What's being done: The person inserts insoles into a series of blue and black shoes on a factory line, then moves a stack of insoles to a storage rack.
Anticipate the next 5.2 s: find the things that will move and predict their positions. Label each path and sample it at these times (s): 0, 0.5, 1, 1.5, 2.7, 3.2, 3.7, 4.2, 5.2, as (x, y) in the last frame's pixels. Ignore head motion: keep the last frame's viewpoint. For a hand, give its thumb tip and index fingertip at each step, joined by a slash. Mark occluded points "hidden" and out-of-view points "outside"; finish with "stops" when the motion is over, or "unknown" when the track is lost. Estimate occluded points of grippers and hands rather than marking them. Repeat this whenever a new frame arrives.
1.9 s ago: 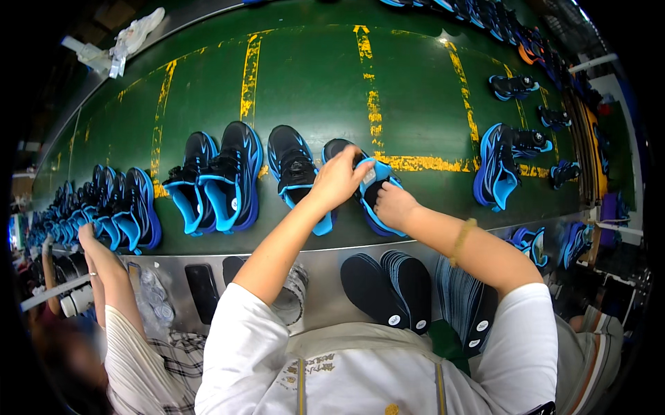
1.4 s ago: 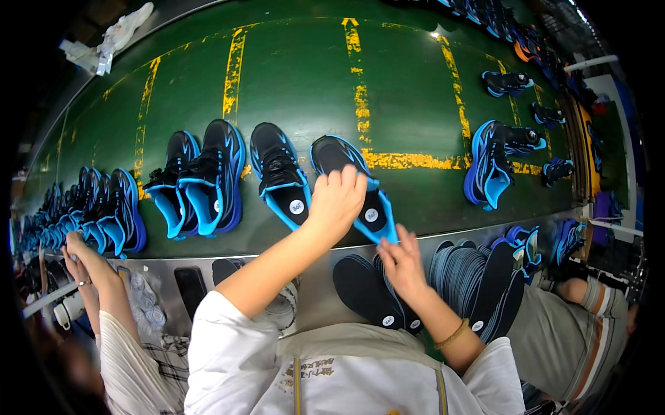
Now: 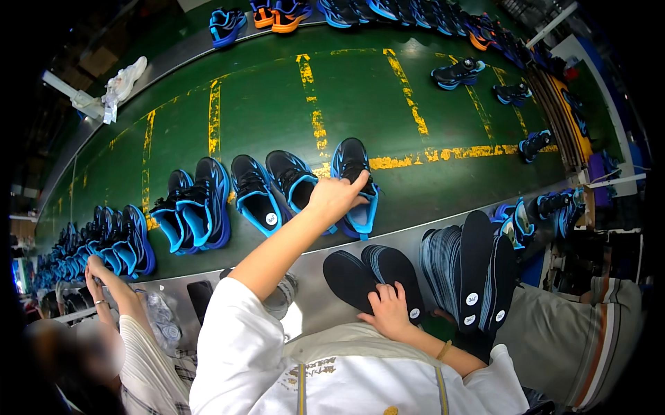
black and blue sneaker: (355, 187) (363, 181) (353, 176) (356, 177) (357, 176) (365, 176) (359, 177) (337, 166) (337, 166)
black and blue sneaker: hidden hidden (475, 144) (475, 144) (475, 144) (475, 144) (475, 144) (476, 141) (394, 168)
black insole with blue underside: (400, 283) (387, 191) (363, 181) (365, 184) (371, 189) (375, 187) (372, 187) (350, 171) (350, 171)
black insole with blue underside: hidden (415, 268) (415, 268) (415, 268) (415, 268) (415, 268) (415, 268) (415, 268) (459, 222)
left hand: (366, 198)/(363, 171) (367, 153)/(352, 165) (356, 148)/(349, 167) (364, 152)/(355, 165) (374, 164)/(360, 159) (362, 156)/(346, 146) (359, 183)/(360, 175) (322, 145)/(323, 150) (395, 140)/(381, 151)
right hand: (362, 316)/(372, 295) (402, 215)/(406, 213) (372, 197)/(373, 195) (378, 207)/(382, 203) (361, 194)/(359, 189) (386, 227)/(391, 219) (395, 217)/(398, 214) (471, 154)/(475, 145) (462, 250)/(463, 240)

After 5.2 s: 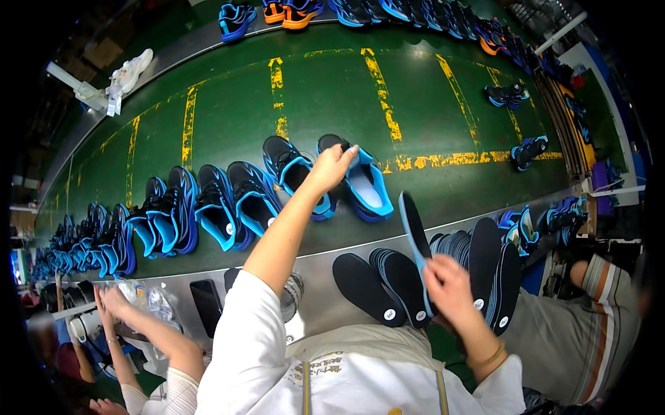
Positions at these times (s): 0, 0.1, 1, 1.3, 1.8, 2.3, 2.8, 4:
black and blue sneaker: (355, 178) (361, 184) (360, 182) (362, 182) (362, 184) (361, 185) (360, 181) (364, 197)
black insole with blue underside: (418, 244) (410, 232) (369, 192) (371, 191) (372, 197) (376, 203) (372, 190) (371, 201)
clear patterned jar: (290, 294) (290, 294) (290, 294) (290, 294) (290, 294) (290, 294) (290, 294) (325, 292)
left hand: (356, 148)/(343, 160) (361, 150)/(347, 167) (365, 156)/(352, 175) (362, 157)/(350, 174) (361, 164)/(353, 152) (364, 199)/(365, 190) (363, 181)/(357, 182) (323, 286)/(316, 283)
right hand: (422, 274)/(425, 263) (419, 242)/(421, 242) (376, 207)/(377, 204) (371, 201)/(373, 199) (379, 214)/(382, 212) (397, 247)/(394, 239) (377, 223)/(365, 197) (480, 283)/(490, 269)

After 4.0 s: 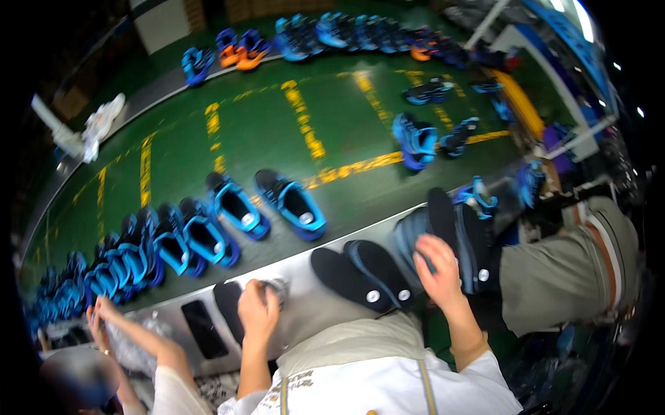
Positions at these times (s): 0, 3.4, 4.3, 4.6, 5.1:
tall double stack of insoles: (449, 244) (562, 364) hidden hidden (624, 339)
right hand: (416, 259)/(421, 242) (563, 371)/(559, 367) unknown

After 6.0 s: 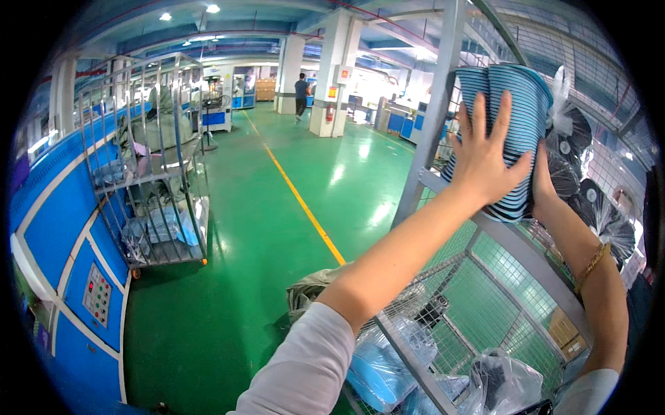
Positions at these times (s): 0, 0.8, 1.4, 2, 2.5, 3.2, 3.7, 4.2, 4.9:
tall double stack of insoles: (499, 140) (495, 139) (494, 138) (481, 126) hidden hidden hidden hidden hidden
left hand: (530, 165)/(505, 96) (530, 176)/(510, 111) (527, 167)/(490, 110) (380, 288)/(347, 277) outside unknown
right hand: (543, 142)/(524, 158) (552, 131)/(543, 138) (541, 83)/(540, 89) unknown

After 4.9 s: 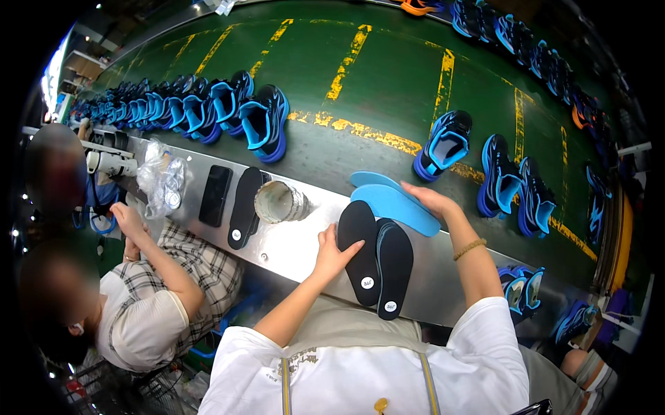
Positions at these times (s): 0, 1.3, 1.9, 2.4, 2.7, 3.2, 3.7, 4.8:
black and blue sneaker: (444, 145) (444, 146) (455, 167) (456, 170) (452, 171) (452, 170) (458, 174) (455, 166)
black insole with blue underside: (397, 209) (524, 231) (468, 172) (466, 176) (460, 179) (461, 178) (469, 186) (470, 178)
black insole with blue underside: (372, 181) hidden hidden hidden hidden hidden hidden (534, 250)
short double stack of insoles: (375, 257) (460, 302) stops
left hand: (362, 245)/(334, 223) (454, 136)/(452, 115) (468, 151)/(454, 161) (466, 154)/(455, 157) (463, 154)/(452, 160) (466, 150)/(466, 138) (463, 176)/(466, 169) (512, 168)/(503, 160)
right hand: (400, 203)/(397, 195) (500, 274)/(517, 258) (460, 187)/(462, 188) (458, 190)/(459, 191) (455, 195)/(457, 194) (457, 207)/(462, 207) (458, 235)/(463, 224) (532, 272)/(531, 270)

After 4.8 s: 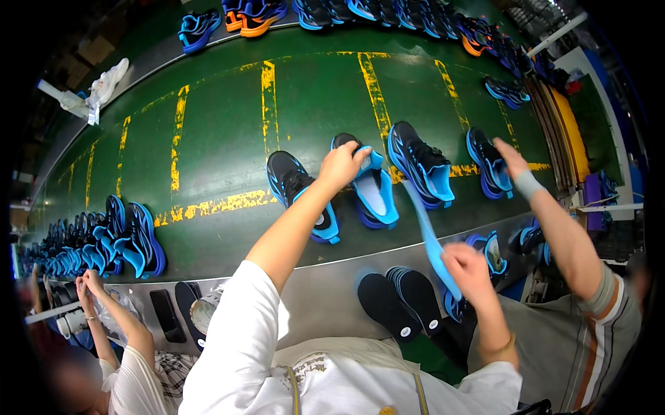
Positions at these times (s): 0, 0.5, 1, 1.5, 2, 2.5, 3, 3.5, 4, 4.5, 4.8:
black and blue sneaker: (365, 182) (366, 185) (368, 185) (368, 186) (364, 186) (339, 184) stops
black and blue sneaker: (420, 165) (420, 165) (420, 165) (420, 165) (420, 165) (420, 165) (420, 165) (411, 168) (407, 175) (403, 176) (401, 177)
black insole with blue underside: (430, 239) (376, 190) (378, 191) (377, 194) (376, 197) (352, 195) (345, 194) stops
black insole with blue underside: (420, 301) (420, 301) (420, 301) (420, 301) (420, 301) (420, 301) (444, 293) (461, 186) (419, 178) (412, 180) (410, 182)
left hand: (370, 153)/(358, 148) (375, 163)/(366, 161) (373, 159)/(356, 172) (370, 163)/(359, 168) (368, 179)/(367, 168) (336, 177)/(336, 168) (401, 144)/(389, 139) (411, 145)/(399, 158) (406, 155)/(394, 168) stops
right hand: (443, 260)/(443, 255) (377, 208)/(383, 202) (376, 205)/(378, 204) (374, 208)/(378, 207) (381, 228)/(386, 220) (367, 234)/(369, 220) (408, 326)/(416, 304) (472, 218)/(476, 216) (416, 191)/(418, 193) (413, 198)/(415, 199) (410, 197)/(408, 196)

